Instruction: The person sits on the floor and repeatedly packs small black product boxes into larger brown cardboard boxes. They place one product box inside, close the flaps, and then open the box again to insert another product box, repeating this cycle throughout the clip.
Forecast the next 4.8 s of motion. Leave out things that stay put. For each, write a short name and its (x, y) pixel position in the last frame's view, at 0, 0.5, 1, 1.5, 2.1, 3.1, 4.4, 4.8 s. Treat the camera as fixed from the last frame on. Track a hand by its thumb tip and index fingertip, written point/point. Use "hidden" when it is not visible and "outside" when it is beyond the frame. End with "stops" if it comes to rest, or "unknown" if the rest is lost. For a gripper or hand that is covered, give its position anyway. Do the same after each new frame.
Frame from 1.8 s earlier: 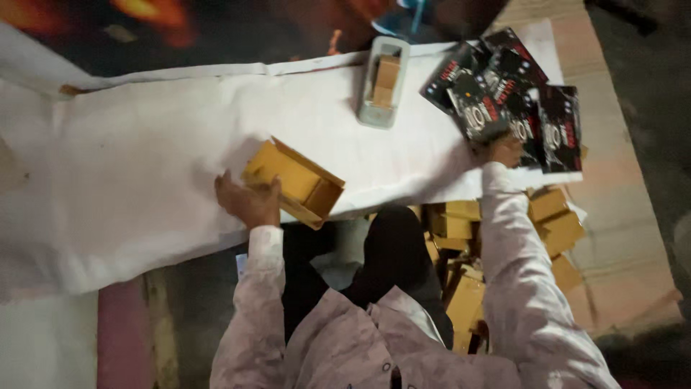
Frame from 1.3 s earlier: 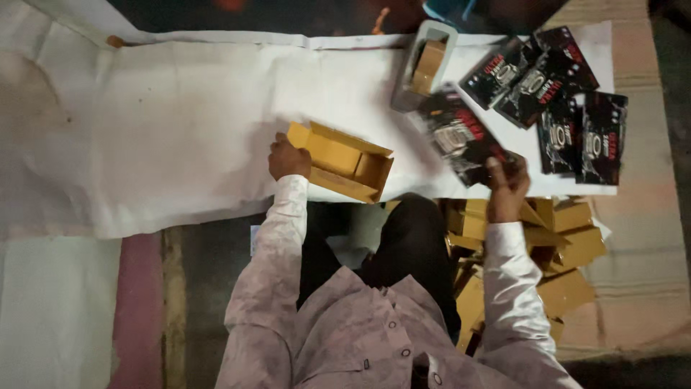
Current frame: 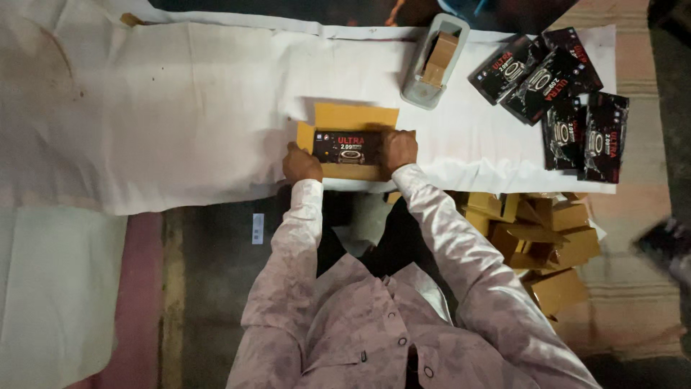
brown cardboard box: (354, 144) (353, 144) (360, 152) (363, 148) (368, 151) (397, 112) (379, 129) (379, 135)
black ULTRA product box: (350, 148) (349, 147) (365, 157) (362, 151) (366, 140) hidden hidden hidden
strip of brown tape: hidden hidden hidden hidden hidden hidden (433, 99) (437, 123)
left hand: (304, 152)/(298, 151) (310, 150)/(304, 146) (359, 160)/(344, 164) (363, 170)/(341, 114) (369, 161)/(359, 111) (407, 152)/(422, 94) (388, 163)/(378, 104) (388, 165)/(376, 106)
right hand: (386, 144)/(388, 146) (378, 154)/(381, 138) (385, 162)/(408, 130) (375, 175)/(378, 152) (397, 153)/(409, 131) (446, 70)/(446, 80) (426, 115)/(424, 120) (433, 125)/(435, 129)

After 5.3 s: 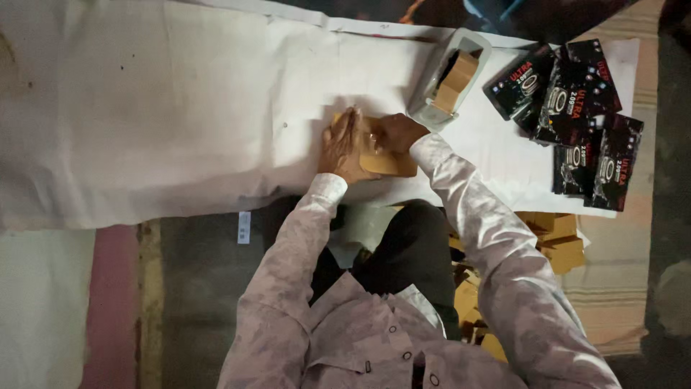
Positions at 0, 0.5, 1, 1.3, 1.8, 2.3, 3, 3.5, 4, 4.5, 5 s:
left hand: (383, 177)/(355, 109) (376, 179)/(378, 119) (368, 171)/(357, 112) (362, 143)/(351, 104) (384, 177)/(337, 140) (365, 190)/(325, 144) (356, 183)/(335, 161) (343, 151)/(342, 124) (350, 124)/(331, 121) (331, 132)/(324, 128) (332, 135)/(331, 130)
right hand: (379, 145)/(380, 135) (379, 146)/(391, 126) (365, 163)/(376, 139) (340, 181)/(351, 135) (358, 119)/(378, 86) (330, 146)/(348, 113) (343, 139)/(368, 107) (357, 192)/(358, 165) (406, 184)/(401, 167) (393, 139)/(411, 134) (405, 149)/(411, 131)

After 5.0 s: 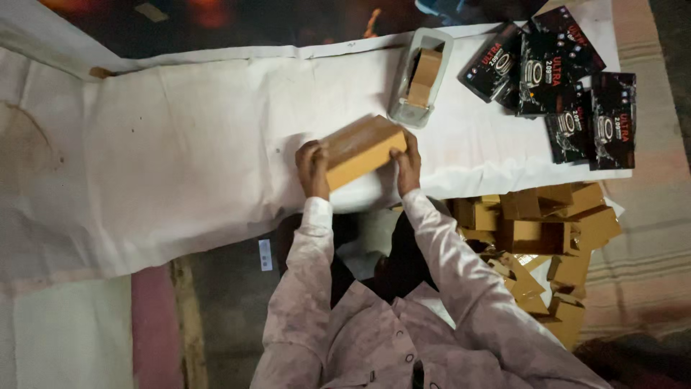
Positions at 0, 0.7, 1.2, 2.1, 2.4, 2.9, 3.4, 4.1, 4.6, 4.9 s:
brown cardboard box: (361, 151) (368, 153) (369, 158) (332, 153) (329, 143) (342, 144) (351, 161) (346, 152) stops
left hand: (323, 149)/(322, 144) (319, 151)/(318, 140) (332, 149)/(332, 141) (336, 171)/(317, 175) (336, 158)/(313, 165) (347, 147)/(314, 129) (339, 158)/(320, 146) (346, 139)/(320, 138) stops
right hand: (396, 150)/(400, 131) (330, 163)/(331, 133) (346, 136)/(358, 124) (339, 118)/(345, 98) (360, 156)/(368, 140) (369, 122)/(378, 102) (371, 155)/(392, 132) (348, 140)/(376, 125) (356, 135)/(375, 121) (351, 137)/(375, 120)

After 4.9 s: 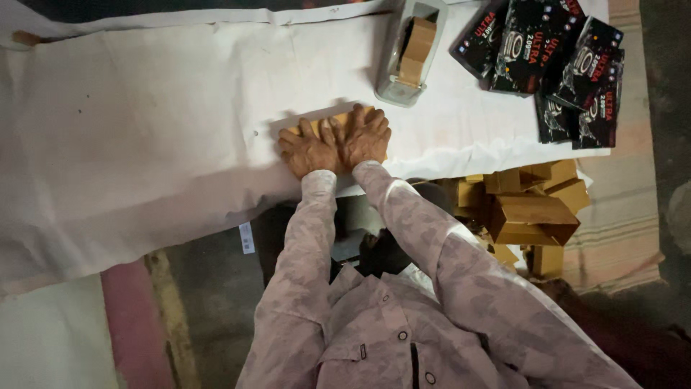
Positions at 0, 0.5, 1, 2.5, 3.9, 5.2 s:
brown cardboard box: (329, 140) (332, 138) (334, 141) (339, 127) (338, 136) (339, 134)
left hand: (327, 123)/(305, 127) (332, 123)/(306, 129) (332, 120)/(305, 123) (339, 111)/(311, 113) (319, 124)/(308, 121) (326, 117)/(306, 119)
right hand: (333, 125)/(359, 107) (339, 124)/(362, 107) (335, 120)/(361, 103) (344, 109)/(370, 99) (323, 127)/(329, 114) (355, 111)/(384, 97)

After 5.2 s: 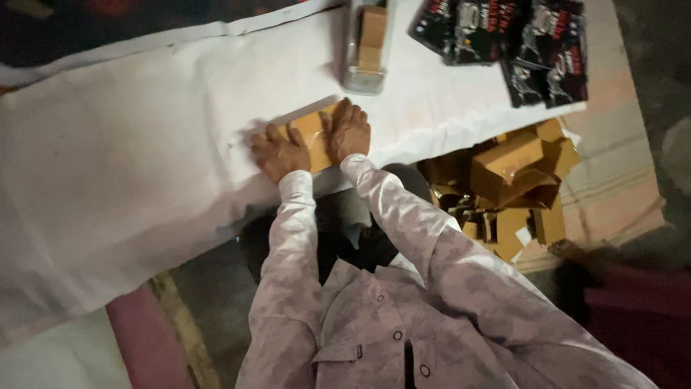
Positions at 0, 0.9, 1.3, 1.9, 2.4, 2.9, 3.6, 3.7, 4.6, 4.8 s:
brown cardboard box: (310, 140) (562, 154) (571, 148) stops
brown cardboard box: (507, 165) (507, 165) (507, 165) (517, 158) (325, 133) (299, 149) (274, 141) (269, 142) (273, 139) (276, 132)
black ULTRA product box: (478, 22) (478, 22) (478, 22) (478, 22) (478, 22) (478, 20) (308, 128) (275, 115) (297, 155) (266, 144)
left hand: (293, 126)/(273, 132) (317, 217)/(319, 215) (317, 217)/(318, 215) (326, 208)/(326, 208) (283, 201)/(276, 186) (274, 216)/(269, 216) (291, 165)/(292, 146) (287, 165)/(288, 153) (290, 179)/(282, 175) (286, 175)/(279, 175)
right hand: (322, 115)/(349, 96) (583, 191)/(575, 192) (566, 184)/(569, 198) (513, 181)/(522, 175) (355, 169)/(359, 150) (451, 57)/(497, 40) (366, 171)/(316, 163) (327, 152)/(292, 147) (321, 181)/(327, 124) (290, 166)/(290, 119)

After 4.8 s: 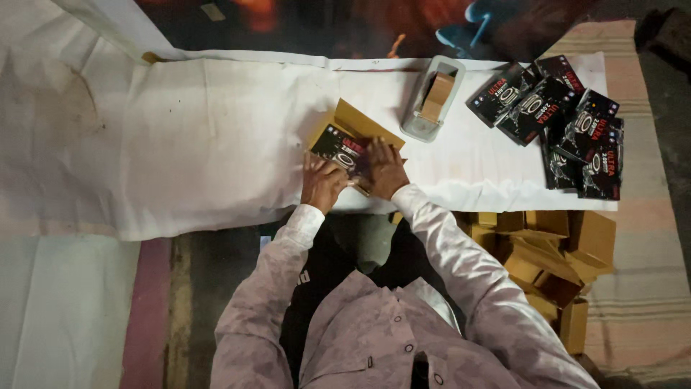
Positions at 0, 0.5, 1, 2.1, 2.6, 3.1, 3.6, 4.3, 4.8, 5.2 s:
brown cardboard box: (354, 148) (351, 159) (354, 152) (355, 158) (352, 157) (361, 166) (365, 162) (362, 160) (361, 159) (361, 154)
black ULTRA product box: (345, 153) (353, 161) (352, 159) (350, 159) (347, 156) (354, 165) (370, 151) stops
left hand: (351, 184)/(346, 183) (351, 182)/(346, 178) (349, 193)/(343, 183) (338, 194)/(344, 186) (336, 187)/(344, 180) (365, 199)/(359, 191) (346, 162)/(349, 131) (355, 174)/(361, 141) (362, 178)/(345, 125) (361, 172)/(353, 141)
right hand: (356, 179)/(369, 141) (388, 169)/(392, 150) (392, 147)/(396, 152) (366, 197)/(382, 157) (371, 191)/(386, 165) (386, 184)/(386, 150) (385, 174)/(390, 154) (414, 164)/(425, 153) (360, 194)/(379, 152) (366, 172)/(383, 120)

